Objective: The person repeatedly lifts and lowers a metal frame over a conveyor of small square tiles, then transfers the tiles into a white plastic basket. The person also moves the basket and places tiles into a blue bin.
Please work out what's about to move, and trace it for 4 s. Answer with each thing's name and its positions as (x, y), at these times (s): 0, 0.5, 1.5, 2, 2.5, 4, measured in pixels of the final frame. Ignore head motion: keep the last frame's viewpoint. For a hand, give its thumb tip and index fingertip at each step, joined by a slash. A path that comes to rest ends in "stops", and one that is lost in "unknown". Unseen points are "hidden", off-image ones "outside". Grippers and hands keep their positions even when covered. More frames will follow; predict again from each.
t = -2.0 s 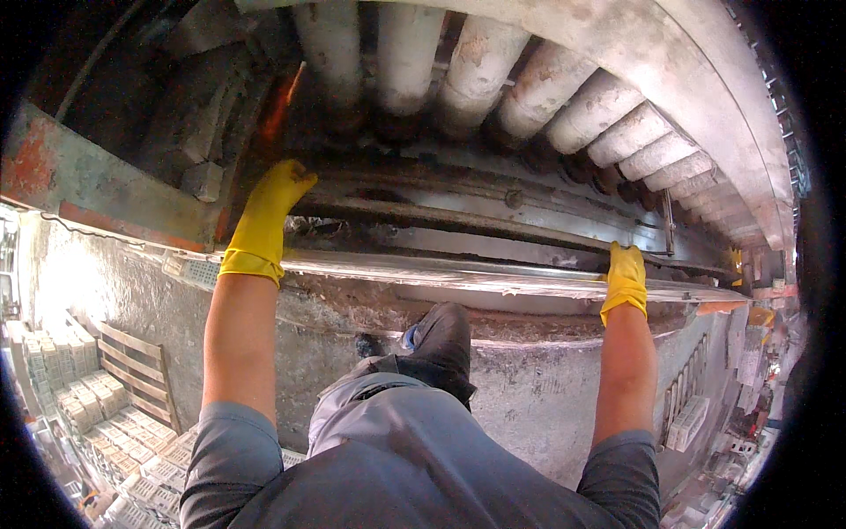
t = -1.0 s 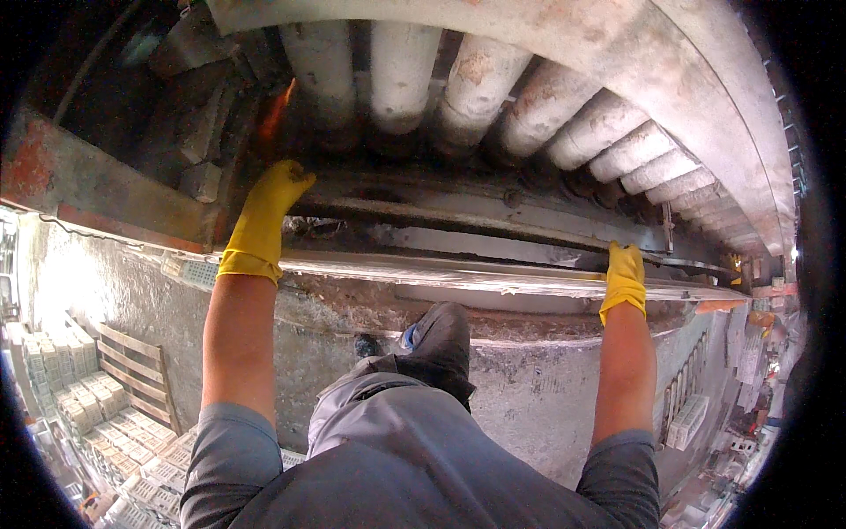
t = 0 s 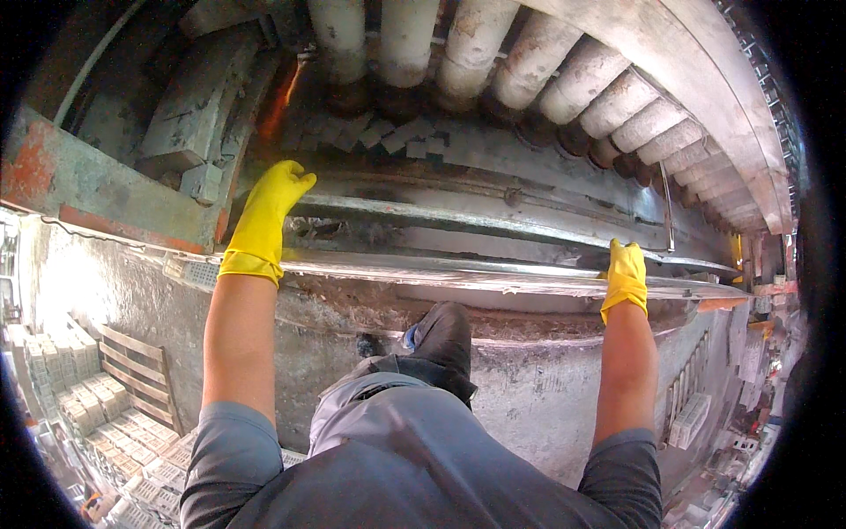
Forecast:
long metal frame: (510, 216) (512, 215) (512, 213) (511, 212) (512, 213) (592, 213)
left hand: (311, 178)/(296, 172) (313, 178)/(298, 173) (313, 177)/(296, 171) (313, 177)/(298, 171) (308, 177)/(294, 170) (242, 173)/(225, 164)
right hand: (616, 242)/(618, 246) (618, 239)/(620, 250) (617, 238)/(622, 246) (618, 237)/(624, 246) (612, 243)/(624, 244) (634, 232)/(640, 241)

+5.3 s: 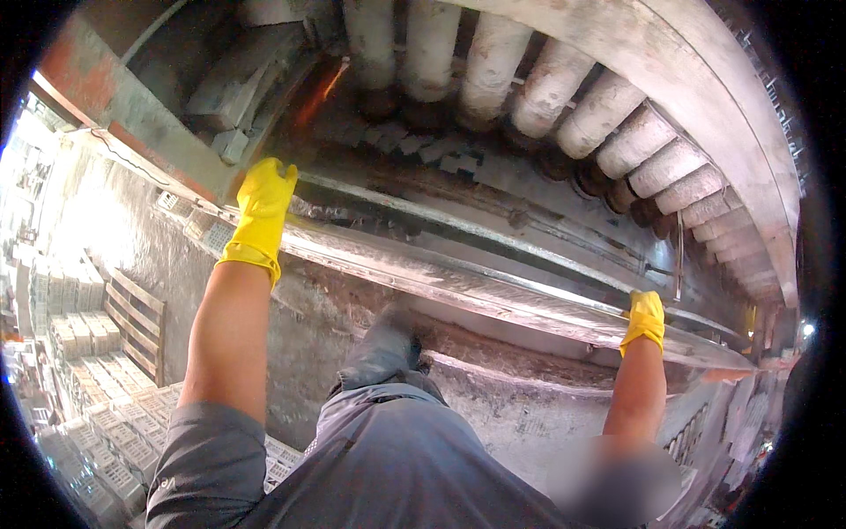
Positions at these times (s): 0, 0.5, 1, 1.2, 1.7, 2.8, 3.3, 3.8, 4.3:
long metal frame: (510, 237) (528, 240) (525, 242) (525, 243) (528, 243) (511, 236) (506, 234) (505, 230) (504, 226)
right hand: (631, 305)/(635, 299) (630, 302)/(632, 307) (617, 307)/(621, 304) (620, 305)/(626, 302) (620, 306)/(625, 304) (633, 301)/(634, 300) (636, 293)/(638, 296) (638, 294)/(640, 297) (644, 282)/(646, 293)

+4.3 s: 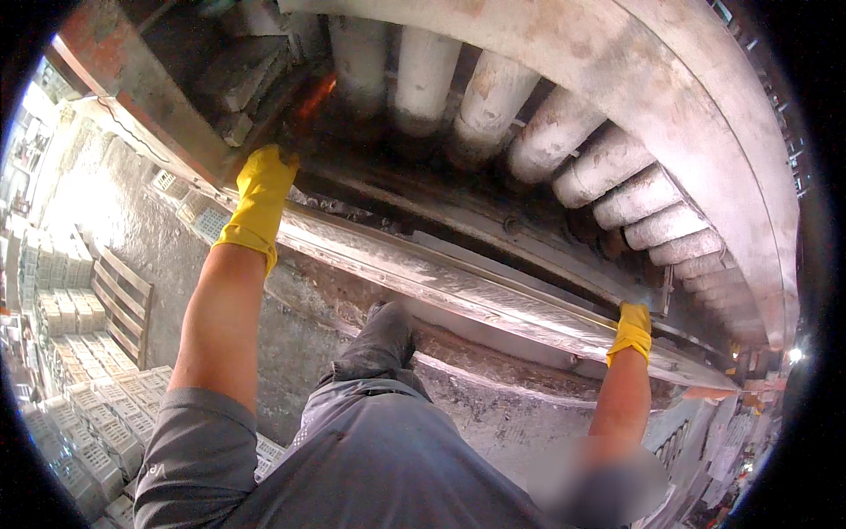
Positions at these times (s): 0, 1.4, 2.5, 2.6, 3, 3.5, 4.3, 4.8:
long metal frame: (504, 243) (506, 254) (516, 252) (519, 253) (523, 257) (567, 270) (589, 285) (529, 251)
left hand: (294, 157)/(277, 154) (296, 164)/(278, 159) (290, 166)/(273, 161) (289, 165)/(272, 159) (287, 168)/(270, 163) (553, 239)/(565, 228) (588, 276)/(601, 255) (342, 196)/(336, 171)
right hand: (627, 301)/(628, 311) (619, 308)/(615, 314) (605, 325)/(614, 318) (615, 319)/(616, 316) (616, 307)/(622, 318) (645, 319)/(650, 326) stops

